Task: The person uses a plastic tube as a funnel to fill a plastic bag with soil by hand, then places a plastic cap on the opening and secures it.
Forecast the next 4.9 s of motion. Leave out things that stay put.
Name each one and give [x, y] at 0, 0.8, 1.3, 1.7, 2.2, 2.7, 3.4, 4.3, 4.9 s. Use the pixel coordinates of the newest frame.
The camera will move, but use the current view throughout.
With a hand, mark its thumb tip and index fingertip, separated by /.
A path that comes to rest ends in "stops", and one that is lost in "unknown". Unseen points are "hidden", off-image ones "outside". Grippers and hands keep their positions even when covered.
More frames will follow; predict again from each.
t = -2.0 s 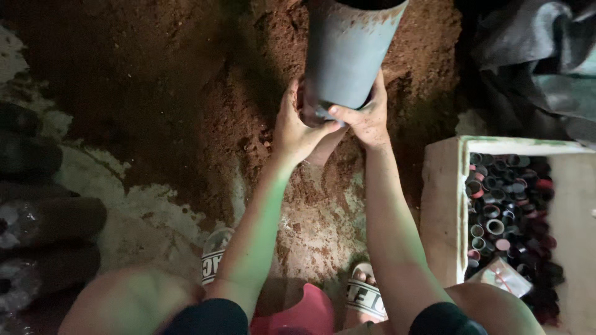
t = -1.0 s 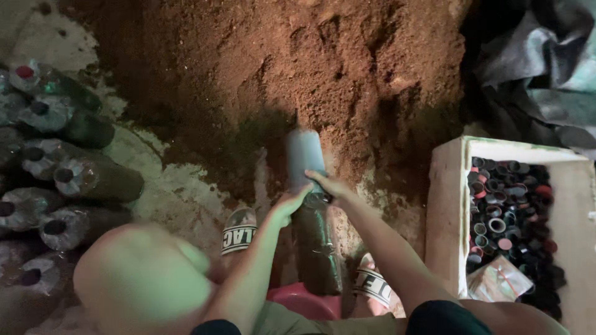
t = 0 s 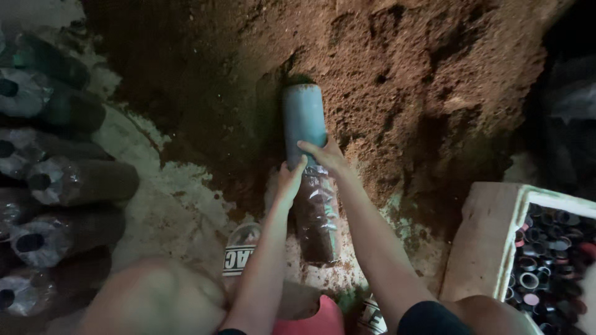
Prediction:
grey plastic tube: [304, 121] [469, 205] [437, 243] [432, 220] [464, 210] [442, 217] [467, 236] stops
clear plastic bag of soil: [317, 214] [393, 266] [374, 283] [354, 278] [367, 234] [356, 228] [355, 218] [368, 249] [397, 279]
left hand: [311, 152]/[294, 159] [419, 267]/[404, 198] [396, 298]/[378, 231] [367, 275]/[354, 206] [358, 247]/[339, 198] [339, 219]/[336, 193] [340, 222]/[337, 223] [359, 258]/[339, 266] [377, 270]/[359, 297]
right hand: [297, 142]/[319, 138] [390, 243]/[485, 187] [379, 283]/[450, 233] [373, 252]/[420, 216] [463, 226]/[428, 200] [500, 231]/[427, 205] [515, 236]/[488, 229] [397, 255]/[402, 249] [444, 265]/[438, 289]

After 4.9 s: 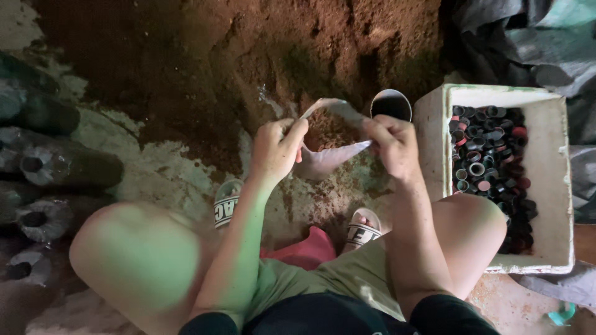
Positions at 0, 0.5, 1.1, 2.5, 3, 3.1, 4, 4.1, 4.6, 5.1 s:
clear plastic bag of soil: [329, 137] [320, 151] [329, 137] [332, 122] [324, 142] [324, 142] [318, 146] [317, 145] [317, 144] [327, 135]
left hand: [306, 123]/[301, 154] [300, 142]/[289, 165] [309, 129]/[300, 152] [309, 115]/[305, 142] [318, 139]/[300, 168] [316, 148]/[301, 165] [300, 131]/[277, 156] [306, 130]/[279, 164] [304, 149]/[294, 165] [303, 128]/[288, 157]
right hand: [364, 122]/[365, 143] [344, 144]/[362, 145] [362, 124]/[361, 140] [367, 116]/[365, 132] [333, 128]/[357, 135] [340, 130]/[354, 139] [345, 141]/[356, 151] [341, 132]/[356, 138] [336, 131]/[350, 143] [354, 128]/[371, 150]

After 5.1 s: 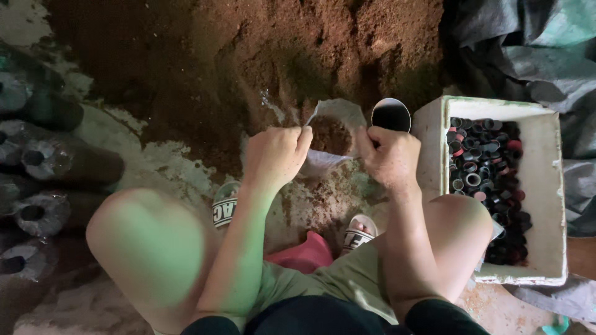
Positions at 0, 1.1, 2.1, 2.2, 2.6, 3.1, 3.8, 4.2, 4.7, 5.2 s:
clear plastic bag of soil: [332, 137] [331, 129] [320, 144] [322, 143] [322, 145] [326, 148] [322, 140] [325, 143] [336, 131] [324, 152]
left hand: [310, 128]/[293, 156] [305, 117]/[292, 142] [306, 141]/[300, 153] [301, 127]/[296, 151] [304, 136]/[295, 152] [309, 145]/[304, 158] [305, 139]/[294, 153] [311, 141]/[302, 152] [309, 124]/[301, 146] [316, 136]/[300, 149]
right hand: [358, 132]/[374, 153] [368, 124]/[373, 145] [339, 135]/[354, 145] [343, 130]/[357, 145] [343, 146]/[349, 151] [345, 135]/[356, 146] [344, 144]/[357, 156] [344, 134]/[355, 145] [372, 125]/[376, 142] [343, 136]/[359, 148]

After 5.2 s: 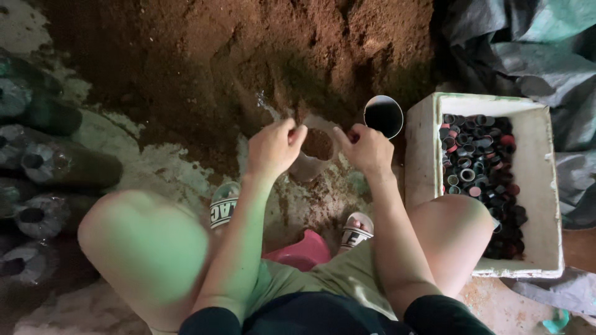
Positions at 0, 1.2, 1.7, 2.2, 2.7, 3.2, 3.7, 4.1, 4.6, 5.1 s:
clear plastic bag of soil: [316, 147] [314, 151] [309, 156] [314, 157] [313, 160] [315, 160] [318, 159] [315, 160] stops
left hand: [306, 131]/[291, 144] [316, 151]/[313, 151] [319, 176]/[316, 134] [315, 154]/[312, 154] [314, 154]/[311, 150] [313, 159]/[315, 140] [326, 157]/[321, 149] [318, 161]/[317, 152] [316, 160]/[322, 149] [320, 143]/[319, 147]
right hand: [334, 132]/[350, 143] [318, 156]/[324, 149] [320, 154]/[325, 152] [329, 151]/[328, 145] [324, 155]/[320, 143] [314, 146]/[314, 145] [320, 147]/[322, 143] [318, 153]/[312, 143] [322, 139]/[320, 144] [342, 130]/[342, 129]

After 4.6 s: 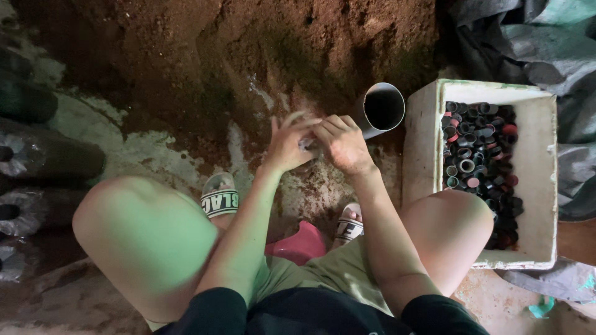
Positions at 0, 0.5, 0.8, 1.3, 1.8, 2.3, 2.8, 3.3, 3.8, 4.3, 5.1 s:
clear plastic bag of soil: [309, 146] [311, 146] [311, 144] [314, 145] [313, 149] [314, 151] [315, 146] [313, 153] [302, 151] [298, 142] [317, 141]
left hand: [313, 151]/[319, 139] [317, 132]/[316, 136] [314, 131]/[311, 135] [318, 149]/[318, 133] [321, 128]/[316, 140] [324, 134]/[314, 146] [322, 126]/[314, 141] [330, 146]/[319, 142] [295, 130]/[289, 137] [284, 119]/[275, 124] [304, 136]/[304, 139]
right hand: [319, 130]/[318, 135] [341, 120]/[342, 118] [321, 153]/[331, 161] [316, 143]/[320, 135] [303, 181]/[307, 132] [298, 181]/[299, 146] [305, 181]/[308, 139] [301, 180]/[307, 140] [318, 139]/[318, 132] [322, 152]/[321, 145] [320, 152]/[330, 119]

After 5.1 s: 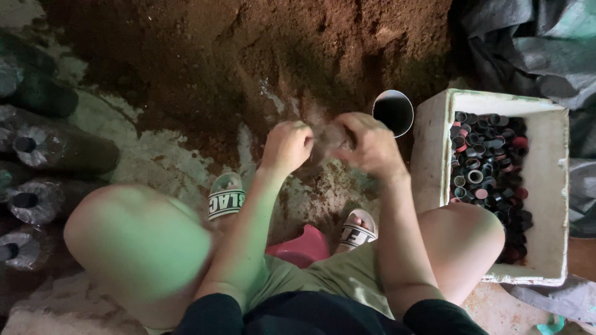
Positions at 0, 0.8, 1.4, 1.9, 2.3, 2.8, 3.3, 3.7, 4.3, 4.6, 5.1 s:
clear plastic bag of soil: [324, 144] [312, 151] [316, 149] [316, 152] [318, 151] [321, 151] [317, 149] [327, 148] [325, 146] [322, 160] [320, 145]
left hand: [311, 139]/[311, 142] [323, 148]/[315, 142] [321, 145]/[316, 144] [322, 146]/[319, 134] [320, 148]/[321, 138] [325, 163]/[327, 137] [322, 135]/[318, 146] [330, 132]/[328, 136] [326, 130]/[325, 134] [322, 149]/[318, 136] [337, 150]/[334, 134]
right hand: [327, 154]/[337, 123] [320, 148]/[323, 136] [330, 148]/[327, 128] [314, 141]/[314, 137] [327, 145]/[328, 139] [323, 141]/[323, 139] [308, 179]/[324, 136] [307, 176]/[319, 125] [335, 174]/[343, 149] [337, 174]/[341, 154] [331, 171]/[340, 150]

